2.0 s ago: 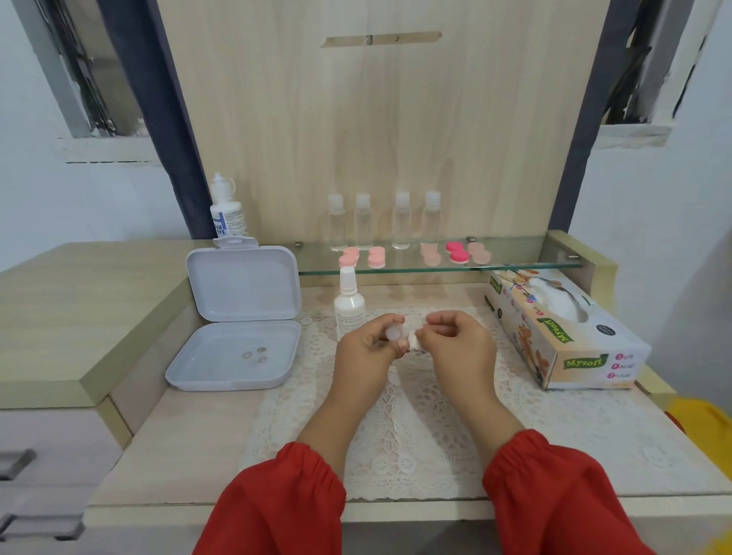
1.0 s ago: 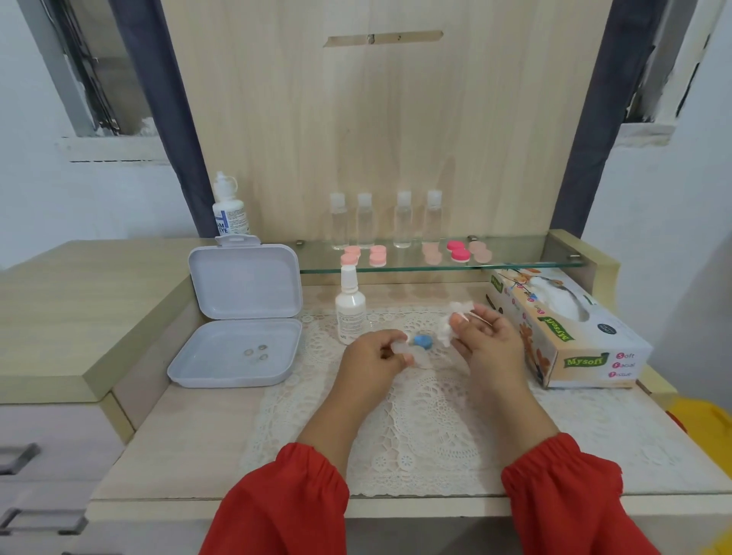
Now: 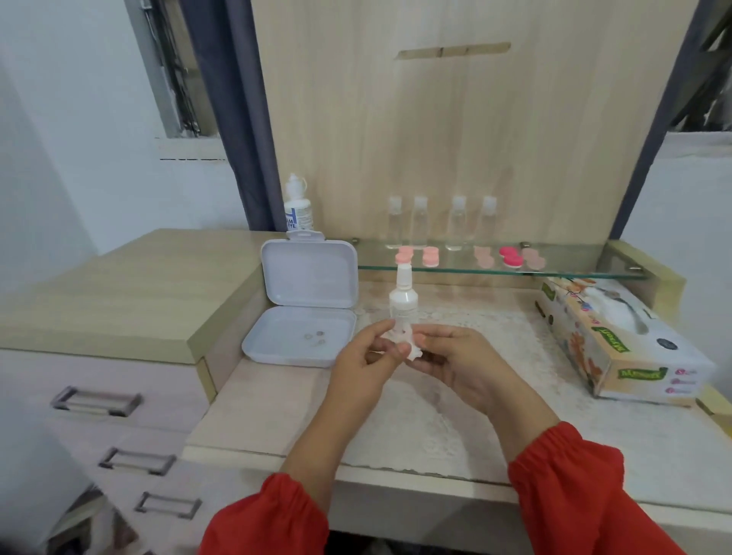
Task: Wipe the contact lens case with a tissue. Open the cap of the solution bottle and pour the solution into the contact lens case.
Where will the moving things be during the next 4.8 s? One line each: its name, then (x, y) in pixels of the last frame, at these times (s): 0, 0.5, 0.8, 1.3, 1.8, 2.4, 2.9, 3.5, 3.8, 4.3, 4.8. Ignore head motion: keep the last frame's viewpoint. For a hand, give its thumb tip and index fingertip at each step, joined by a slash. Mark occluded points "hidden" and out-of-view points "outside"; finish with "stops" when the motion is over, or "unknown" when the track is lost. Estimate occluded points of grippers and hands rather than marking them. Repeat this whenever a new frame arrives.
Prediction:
crumpled white tissue: (404, 340) (186, 407) (35, 509) hidden hidden hidden hidden hidden hidden hidden hidden
small white solution bottle: (404, 304) (404, 304) (404, 304) (404, 304) (404, 304) (404, 304) (402, 310) (410, 310) (411, 313) (415, 316) (399, 304)
white bottle cap: (404, 275) (404, 275) (404, 275) (404, 275) (404, 275) (404, 275) (404, 275) (437, 285) (446, 298) (452, 303) (481, 308)
left hand: (405, 342)/(399, 321) (182, 396)/(185, 404) (28, 496)/(37, 504) outside (82, 497)/(99, 492) (309, 338)/(315, 334) (407, 326)/(376, 292) (426, 327)/(418, 293) (421, 335)/(422, 291) (424, 337)/(422, 295) (390, 294)/(391, 297)
right hand: (413, 339)/(403, 332) (195, 407)/(188, 402) (54, 495)/(41, 496) outside (68, 499)/(55, 509) (333, 321)/(322, 322) (443, 291)/(433, 292) (441, 292)/(446, 288) (451, 298)/(451, 284) (454, 298)/(455, 296) (480, 309)/(477, 288)

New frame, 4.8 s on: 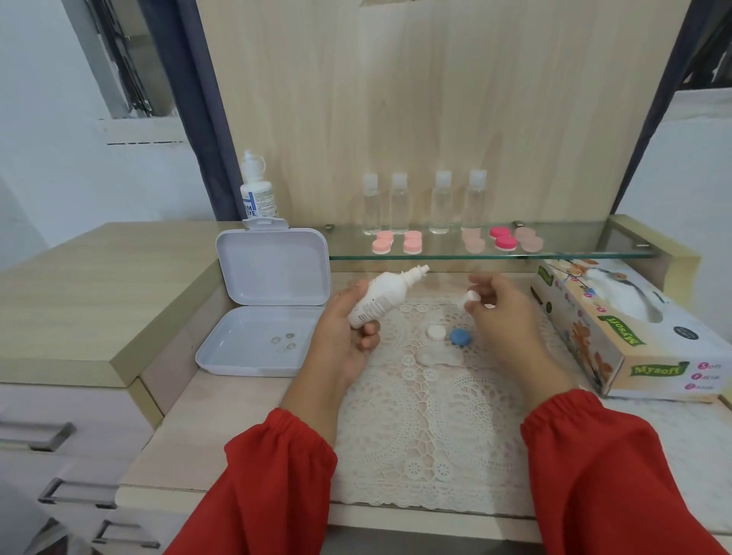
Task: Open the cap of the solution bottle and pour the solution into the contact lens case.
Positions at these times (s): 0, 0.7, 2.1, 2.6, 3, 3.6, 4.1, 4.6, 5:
clear contact lens case base: (439, 356) (440, 357) (438, 326) stops
small white solution bottle: (380, 298) (364, 274) (366, 294) stops
left hand: (367, 287)/(370, 290) (360, 283)/(361, 280) (374, 275)/(366, 283) stops
right hand: (471, 299)/(468, 275) (434, 374)/(441, 346) (433, 333)/(441, 321) stops

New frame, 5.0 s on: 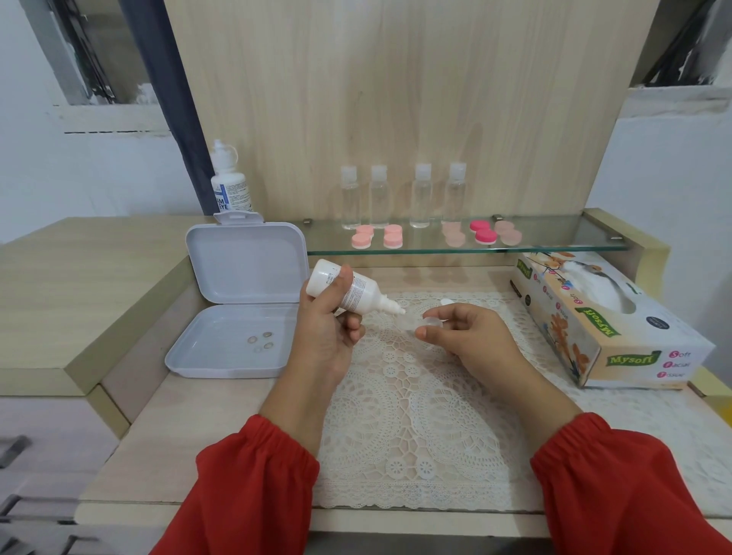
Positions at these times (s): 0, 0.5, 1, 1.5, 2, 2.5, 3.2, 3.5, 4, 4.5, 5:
clear contact lens case base: (417, 323) (412, 329) (412, 329) (413, 330) (413, 330) (413, 330) (416, 330) (423, 346) stops
small white solution bottle: (347, 288) (366, 290) (368, 290) (368, 290) (369, 290) (370, 290) (358, 292) (349, 292) (345, 293) (350, 297) (358, 298)
white bottle cap: (446, 301) (446, 301) (446, 301) (446, 301) (446, 301) (446, 301) (446, 301) (446, 301) (446, 301) (454, 304) (422, 297)
left hand: (352, 267)/(344, 275) (374, 273)/(367, 277) (379, 278)/(368, 279) (380, 279)/(369, 277) (382, 279)/(370, 278) (383, 279)/(369, 277) (357, 270)/(350, 276) (346, 269)/(358, 283) (339, 270)/(354, 283) (347, 271)/(358, 287) (355, 276)/(370, 290)
right hand: (413, 331)/(421, 318) (407, 341)/(417, 321) (408, 343)/(417, 322) (407, 342)/(418, 322) (407, 343)/(417, 323) (407, 343)/(416, 322) (409, 343)/(415, 325) (417, 353)/(422, 335) (435, 323)/(440, 324) (448, 306)/(444, 294) (424, 310)/(427, 288)

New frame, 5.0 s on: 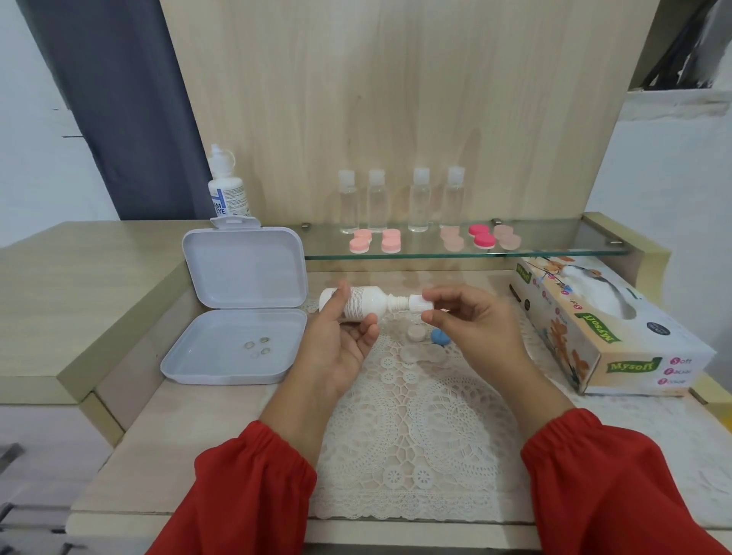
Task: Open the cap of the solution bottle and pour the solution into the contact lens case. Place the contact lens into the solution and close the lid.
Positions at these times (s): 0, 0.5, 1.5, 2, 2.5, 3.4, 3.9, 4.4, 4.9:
small white solution bottle: (356, 303) (357, 304) (369, 302) (397, 309) (352, 302) stops
white bottle cap: (420, 303) (417, 304) (420, 306) (437, 279) (350, 269) stops
white lens case lid: (416, 333) (416, 333) (416, 333) (416, 333) (416, 333) (420, 333) (393, 342) (411, 350) (413, 351)
left hand: (352, 281)/(368, 295) (355, 281)/(369, 295) (370, 282)/(375, 293) (424, 329)/(403, 298) (379, 313)/(351, 289) (384, 346)/(421, 316) (392, 337)/(400, 320) (416, 351)/(423, 341) (410, 352)/(425, 340)
right hand: (422, 315)/(425, 294) (420, 318)/(420, 303) (425, 296)/(424, 324) (467, 274)/(452, 305) (428, 363)/(430, 340) (428, 364)/(434, 344) stops

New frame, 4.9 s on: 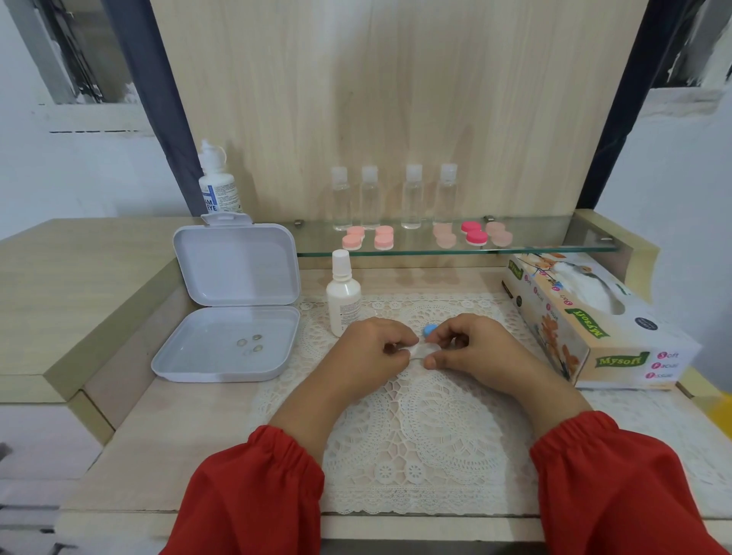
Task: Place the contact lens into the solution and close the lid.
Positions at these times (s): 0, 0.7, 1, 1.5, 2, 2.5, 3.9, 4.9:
left hand: (403, 348)/(418, 336) (412, 354)/(420, 335) (410, 354)/(417, 325) (407, 353)/(415, 317) (409, 354)/(416, 319) (407, 356)/(419, 316) (414, 354)/(420, 324) (411, 355)/(415, 341)
right hand: (420, 362)/(425, 345) (421, 364)/(424, 344) (421, 363)/(424, 343) (420, 363)/(424, 346) (420, 364)/(425, 346) (419, 363)/(423, 346) (419, 362)/(425, 345) (437, 341)/(430, 315)

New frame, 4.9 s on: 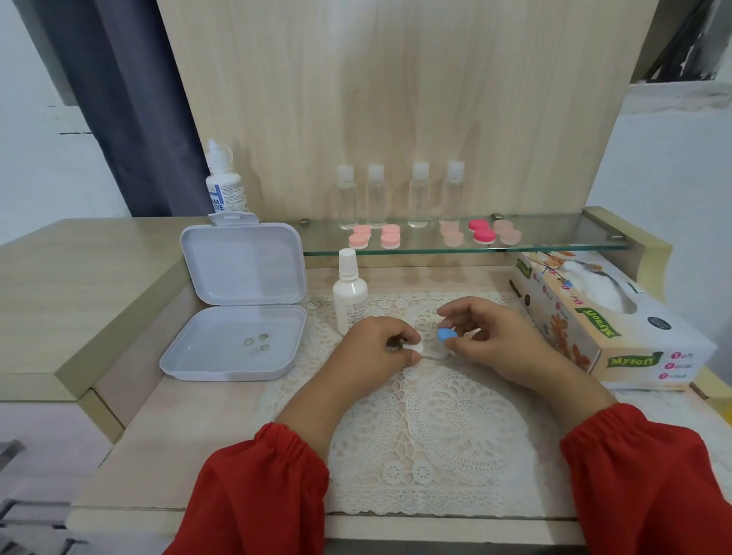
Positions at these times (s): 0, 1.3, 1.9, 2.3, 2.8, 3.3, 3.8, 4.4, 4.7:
blue lens case lid: (447, 335) (435, 345) stops
right hand: (444, 340)/(438, 314) (443, 352)/(428, 324) (439, 355)/(425, 302) (430, 361)/(427, 299) (429, 359)/(427, 292) (431, 355)/(431, 289) (424, 361)/(427, 296) (423, 364)/(421, 301) (433, 363)/(426, 299)

